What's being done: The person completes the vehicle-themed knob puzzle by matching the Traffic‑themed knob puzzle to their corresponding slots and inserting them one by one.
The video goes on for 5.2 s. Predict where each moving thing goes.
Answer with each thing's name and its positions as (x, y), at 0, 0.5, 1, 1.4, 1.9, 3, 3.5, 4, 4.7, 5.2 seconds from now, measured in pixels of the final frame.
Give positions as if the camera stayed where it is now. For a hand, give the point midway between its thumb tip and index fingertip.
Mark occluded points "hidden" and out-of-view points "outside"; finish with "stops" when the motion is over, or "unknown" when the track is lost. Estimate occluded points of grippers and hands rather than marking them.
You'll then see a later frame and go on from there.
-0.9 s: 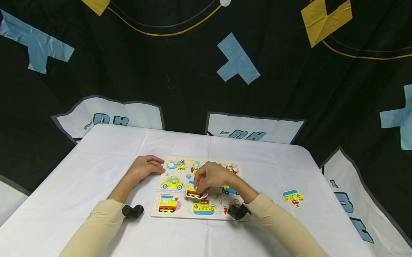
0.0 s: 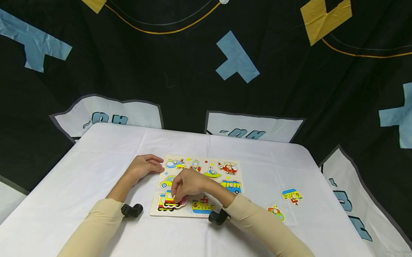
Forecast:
right hand: (170, 198) (165, 200) (164, 202) (164, 202) (171, 197) (229, 182) (255, 184) (278, 186) (287, 195) (285, 195)

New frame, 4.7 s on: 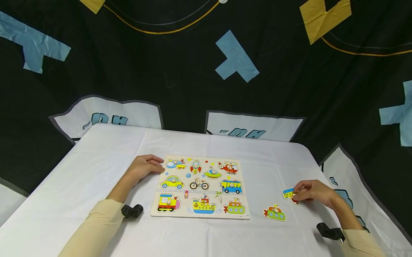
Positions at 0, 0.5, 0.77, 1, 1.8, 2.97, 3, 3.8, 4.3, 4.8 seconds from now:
yellow and blue ship puzzle piece: (292, 195) (292, 195) (292, 195) (290, 194) (267, 181) (225, 188) (223, 188) (206, 202) (204, 204) (204, 206)
right hand: (288, 194) (286, 194) (286, 194) (285, 192) (261, 180) (219, 186) (218, 187) (201, 199) (199, 202) (199, 205)

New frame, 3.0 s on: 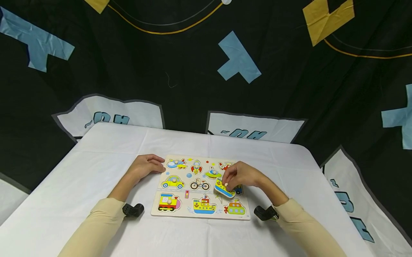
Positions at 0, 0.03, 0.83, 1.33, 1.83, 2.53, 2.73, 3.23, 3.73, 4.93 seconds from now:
yellow and blue ship puzzle piece: (225, 188) (224, 188) (207, 202) (205, 204) stops
right hand: (220, 186) (219, 187) (202, 199) (200, 202) (199, 205) (203, 200) (210, 196) (228, 191) (253, 194) (270, 211)

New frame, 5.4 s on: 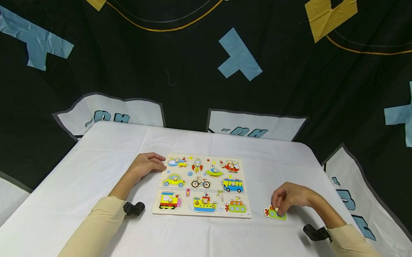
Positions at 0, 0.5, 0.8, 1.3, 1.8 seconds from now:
green submarine puzzle piece: (276, 213) (269, 204) (260, 201) (243, 202) (237, 205)
right hand: (272, 210) (265, 201) (255, 197) (239, 197) (232, 202)

